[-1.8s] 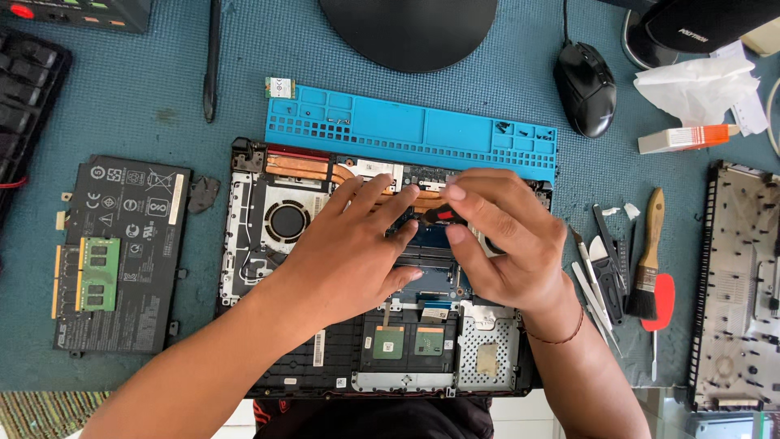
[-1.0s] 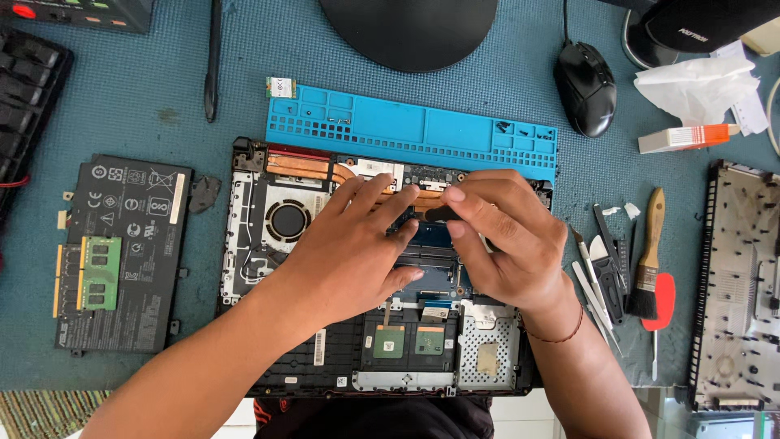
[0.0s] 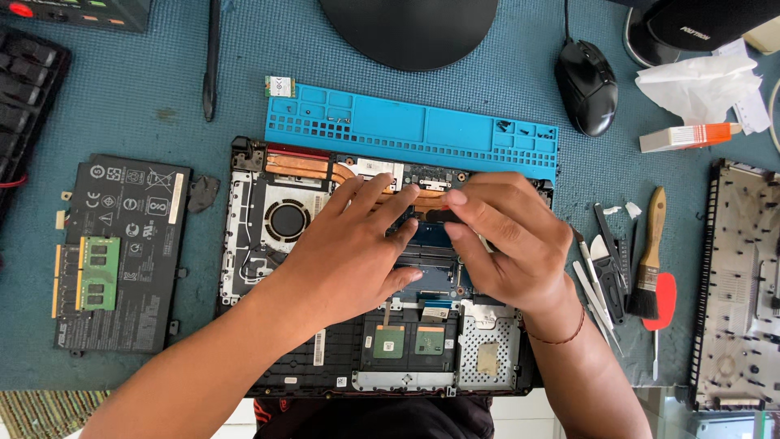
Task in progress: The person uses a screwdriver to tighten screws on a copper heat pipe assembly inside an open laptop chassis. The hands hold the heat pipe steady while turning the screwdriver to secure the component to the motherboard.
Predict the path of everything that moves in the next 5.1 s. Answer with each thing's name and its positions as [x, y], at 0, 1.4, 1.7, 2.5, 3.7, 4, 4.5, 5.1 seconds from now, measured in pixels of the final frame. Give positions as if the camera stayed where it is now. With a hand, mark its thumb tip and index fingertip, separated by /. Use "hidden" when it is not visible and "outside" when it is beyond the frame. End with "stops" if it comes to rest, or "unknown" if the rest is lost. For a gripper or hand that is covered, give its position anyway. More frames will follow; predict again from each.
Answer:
black and red screwdriver: [442, 216] [447, 210] [446, 211] [445, 213] [439, 217] [444, 215] [533, 169] [513, 175]
left hand: [418, 276]/[409, 225] [418, 276]/[410, 224] [418, 276]/[410, 225] [418, 277]/[410, 224] [419, 275]/[411, 224] [420, 275]/[410, 224] [420, 275]/[408, 223] [423, 272]/[433, 218]
right hand: [453, 221]/[455, 197] [460, 218]/[463, 187] [450, 215]/[460, 190] [458, 220]/[457, 192] [447, 220]/[455, 202] [446, 216]/[461, 194] [553, 168]/[593, 137] [520, 179]/[558, 145]

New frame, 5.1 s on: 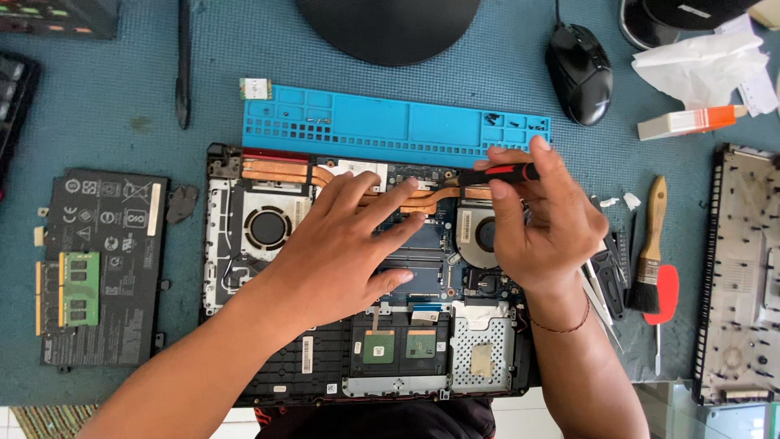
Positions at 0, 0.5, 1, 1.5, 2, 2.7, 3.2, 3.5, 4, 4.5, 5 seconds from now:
black and red screwdriver: [494, 174] [482, 184] [478, 189] [472, 171] [467, 178] stops
right hand: [502, 178]/[538, 141] [497, 191]/[513, 160] [487, 195]/[504, 167] [492, 168]/[504, 124] [477, 181]/[488, 149] [465, 181]/[482, 159] [468, 188]/[491, 149] [465, 178]/[484, 159] [464, 181]/[489, 158] [466, 194]/[482, 161] [474, 184]/[492, 154]

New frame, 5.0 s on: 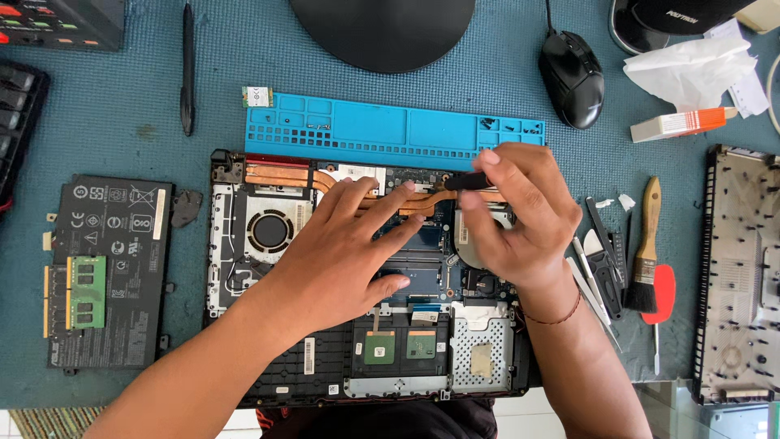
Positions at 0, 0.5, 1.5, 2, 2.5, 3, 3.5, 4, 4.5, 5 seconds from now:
black and red screwdriver: [464, 182] [463, 185] [463, 181] [464, 179] [465, 178] [465, 177] [466, 178] [466, 180] [457, 167] [446, 171]
right hand: [469, 186]/[485, 156] [469, 195]/[476, 164] [476, 183]/[481, 156] [478, 183]/[483, 154] [477, 180]/[483, 153] [476, 181]/[488, 149] [475, 183]/[487, 151] [460, 180]/[484, 156] [465, 170]/[500, 130] [454, 172]/[478, 136]

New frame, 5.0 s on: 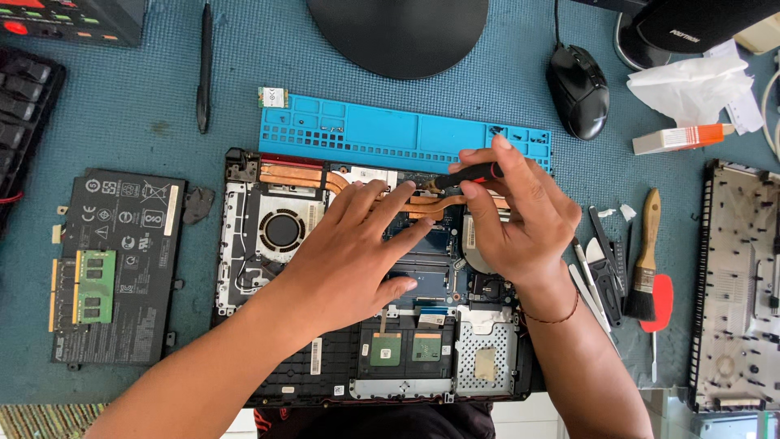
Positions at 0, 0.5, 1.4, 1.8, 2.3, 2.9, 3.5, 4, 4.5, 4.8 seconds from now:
black and red screwdriver: [463, 176] [451, 175] [437, 176] [439, 172] [440, 171] [443, 166] [441, 173] stops
right hand: [470, 177]/[497, 142] [462, 179]/[475, 140] [437, 174]/[442, 145] [448, 170]/[448, 139] [446, 171]/[447, 136] [447, 170]/[449, 131] [445, 170]/[446, 143] stops

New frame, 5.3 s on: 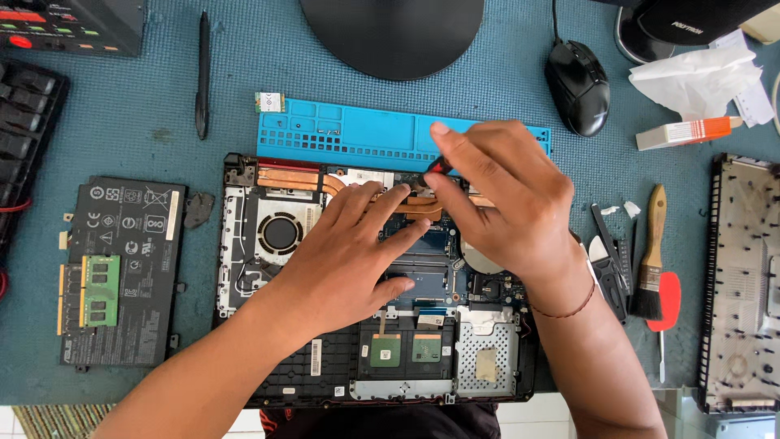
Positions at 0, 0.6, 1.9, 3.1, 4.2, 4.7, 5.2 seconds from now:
right hand: [432, 166]/[440, 135] [444, 173]/[431, 142] stops

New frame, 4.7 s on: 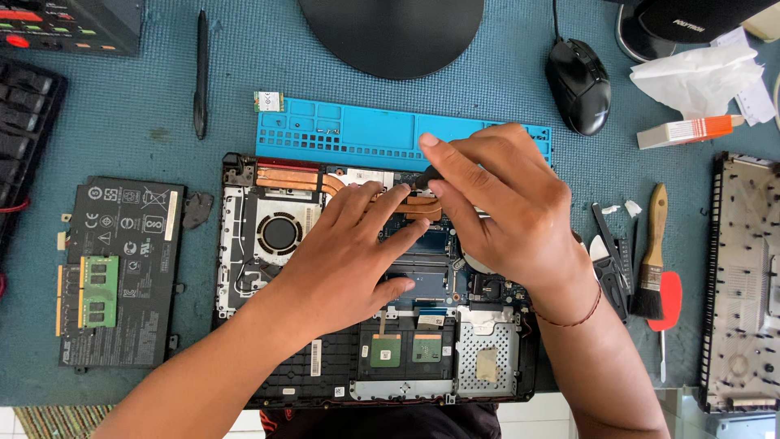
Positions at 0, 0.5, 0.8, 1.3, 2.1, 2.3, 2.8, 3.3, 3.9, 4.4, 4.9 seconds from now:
black and red screwdriver: [428, 178] [429, 177] [429, 173] [430, 175] [485, 153] [519, 183] [496, 215] [490, 218] [475, 228] stops
right hand: [435, 175]/[431, 145] [435, 174]/[432, 146] [443, 171]/[433, 136] [435, 171]/[433, 141] [500, 153]/[529, 107] [543, 181]/[574, 137] [518, 213]/[545, 178] [507, 224]/[524, 187] [490, 238]/[495, 207] [495, 234]/[496, 204] [495, 233]/[500, 204]

